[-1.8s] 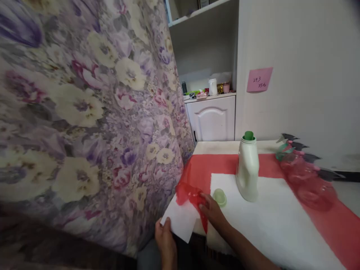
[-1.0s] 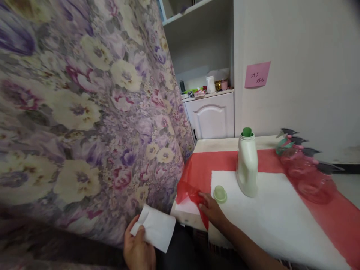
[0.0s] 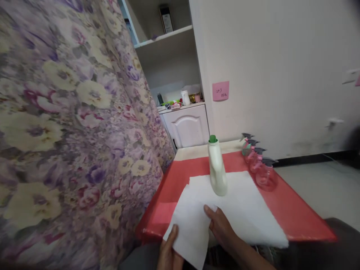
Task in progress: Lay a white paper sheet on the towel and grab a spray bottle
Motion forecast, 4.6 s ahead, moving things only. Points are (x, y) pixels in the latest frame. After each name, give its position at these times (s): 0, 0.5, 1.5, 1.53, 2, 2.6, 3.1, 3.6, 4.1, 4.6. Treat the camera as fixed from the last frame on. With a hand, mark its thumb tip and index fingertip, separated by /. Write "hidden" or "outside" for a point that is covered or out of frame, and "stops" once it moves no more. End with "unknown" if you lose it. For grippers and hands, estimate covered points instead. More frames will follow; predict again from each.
white paper sheet: (190, 225) (202, 224) (223, 244) (222, 245) (226, 242) (229, 235) (241, 236) (241, 228) (253, 230) (258, 235)
right hand: (205, 206)/(197, 204) (213, 241)/(204, 220) (224, 233)/(228, 238) (225, 233)/(229, 238) (229, 230)/(230, 235) (233, 221)/(237, 230) (245, 213)/(244, 226) (248, 243)/(246, 229) (257, 230)/(255, 231) (260, 224)/(258, 233)

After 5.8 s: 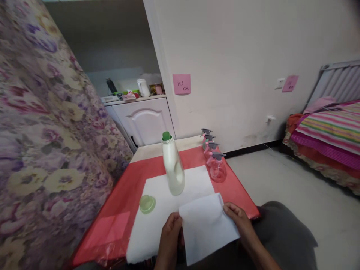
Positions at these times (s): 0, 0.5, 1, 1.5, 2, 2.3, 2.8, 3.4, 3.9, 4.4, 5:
white paper sheet: (208, 227) (223, 191) (230, 199) (232, 198) (228, 198) (226, 199) (233, 200) (230, 199) stops
left hand: (183, 217)/(183, 224) (201, 204)/(206, 200) (215, 206)/(219, 198) (233, 209)/(229, 190) (250, 208)/(244, 189) (257, 213)/(250, 191) (233, 204)/(228, 188) (225, 201)/(225, 188) (221, 202)/(220, 189) (215, 208)/(216, 194) (203, 210)/(199, 196)
right hand: (224, 206)/(224, 213) (239, 190)/(238, 190) (259, 195)/(254, 195) (258, 189)/(256, 193) (257, 188)/(255, 191) (257, 188)/(255, 191) (257, 187)/(256, 190) (227, 196)/(225, 183) (225, 199)/(225, 187) (217, 200)/(219, 187) (221, 200)/(220, 188)

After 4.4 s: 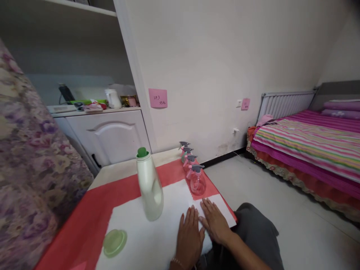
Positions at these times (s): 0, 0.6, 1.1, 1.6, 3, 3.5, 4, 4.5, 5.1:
left hand: (198, 226)/(198, 211) (186, 233)/(181, 217) (185, 235)/(181, 217) (185, 235)/(181, 218) (186, 235)/(181, 218) (184, 235)/(181, 218) (183, 235)/(180, 217) (210, 219)/(204, 201) (210, 221)/(204, 202)
right hand: (200, 216)/(200, 202) (204, 216)/(202, 203) (208, 222)/(203, 216) (194, 235)/(196, 222) (211, 206)/(207, 201) (211, 195)/(207, 194) (208, 194)/(206, 192) (216, 185)/(214, 184) (196, 190)/(200, 170)

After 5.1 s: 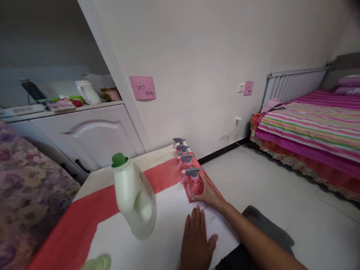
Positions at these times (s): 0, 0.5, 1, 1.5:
pink spray bottle: (195, 185) (204, 179) (206, 179) (197, 186)
left hand: (212, 235)/(205, 212) (211, 234)/(203, 211) (214, 219)/(206, 200) (203, 222)/(197, 204)
right hand: (194, 199)/(198, 173) (201, 188)/(206, 169) (202, 188)/(209, 170) (197, 197)/(201, 176)

